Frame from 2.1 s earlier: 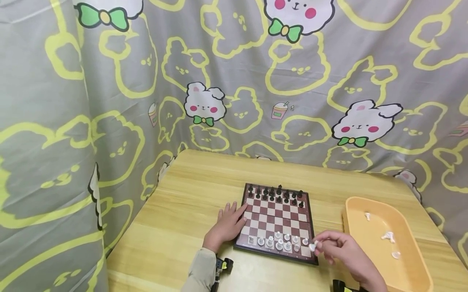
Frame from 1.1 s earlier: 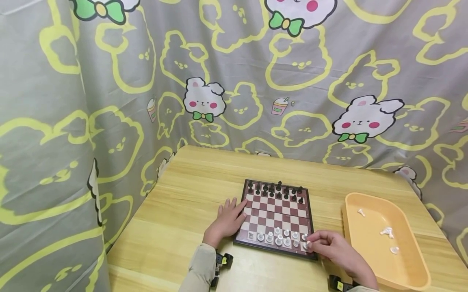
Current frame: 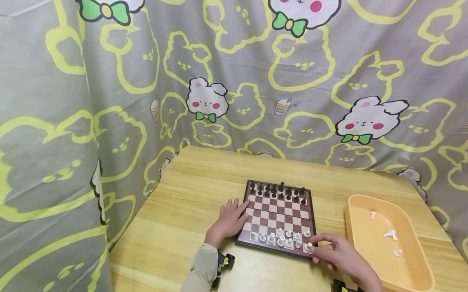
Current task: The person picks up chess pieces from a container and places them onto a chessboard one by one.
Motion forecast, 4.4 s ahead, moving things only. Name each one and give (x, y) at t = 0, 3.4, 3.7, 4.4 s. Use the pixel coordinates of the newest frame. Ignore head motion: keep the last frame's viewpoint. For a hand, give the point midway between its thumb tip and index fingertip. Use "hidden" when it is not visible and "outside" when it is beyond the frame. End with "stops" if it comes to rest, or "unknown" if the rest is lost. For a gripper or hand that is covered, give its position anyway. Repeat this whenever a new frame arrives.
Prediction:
white chess rook: (394, 235) hidden hidden (331, 214)

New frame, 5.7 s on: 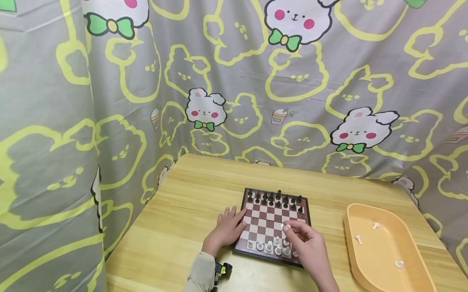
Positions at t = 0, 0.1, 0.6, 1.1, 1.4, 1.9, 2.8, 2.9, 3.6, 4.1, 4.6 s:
white chess rook: (287, 228) (285, 228) (281, 232) (280, 229) (277, 232) (272, 236) (264, 242) (262, 243) (264, 244) (261, 241) (256, 237)
right hand: (285, 228) (284, 229) (279, 233) (279, 231) (276, 233) (272, 236) (262, 244) (261, 246) (262, 246) (260, 241) (254, 236)

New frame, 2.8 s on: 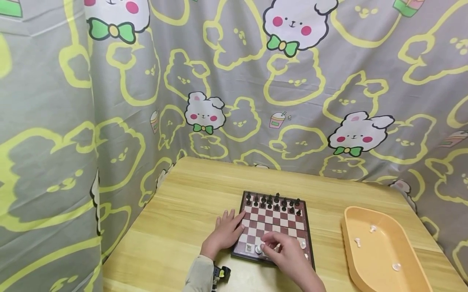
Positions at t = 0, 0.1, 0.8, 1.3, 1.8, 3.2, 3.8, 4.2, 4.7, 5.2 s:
white chess rook: (263, 245) (261, 246) (263, 246) (259, 243) (255, 240) (243, 242) (243, 239) (242, 243) stops
right hand: (261, 246) (259, 248) (260, 248) (258, 243) (252, 239) (242, 241) (242, 238) (241, 243) stops

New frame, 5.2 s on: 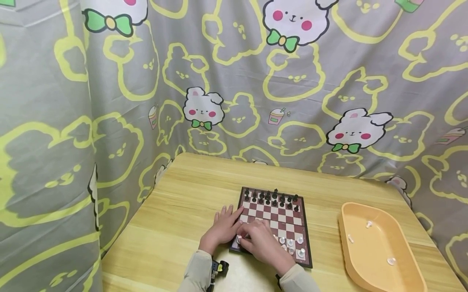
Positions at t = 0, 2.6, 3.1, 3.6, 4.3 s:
white chess pawn: (350, 238) (350, 238) (355, 226) (357, 210) (280, 217)

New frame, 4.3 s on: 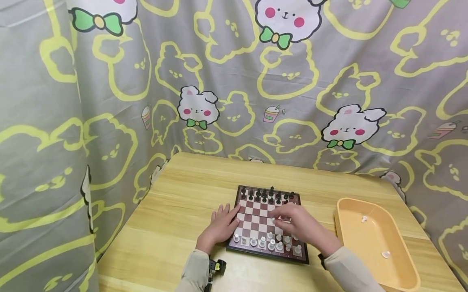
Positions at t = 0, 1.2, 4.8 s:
white chess pawn: (271, 215) (263, 234) (262, 235)
right hand: (274, 222) (261, 236) unknown

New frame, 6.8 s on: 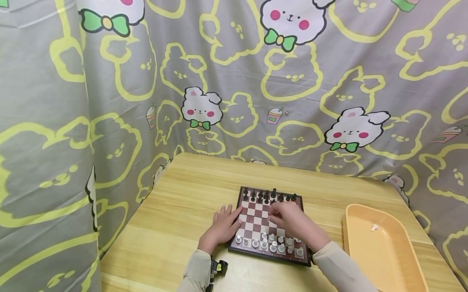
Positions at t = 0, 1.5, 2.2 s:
white chess pawn: (270, 217) (255, 233) (255, 235)
right hand: (270, 219) (255, 236) (255, 237)

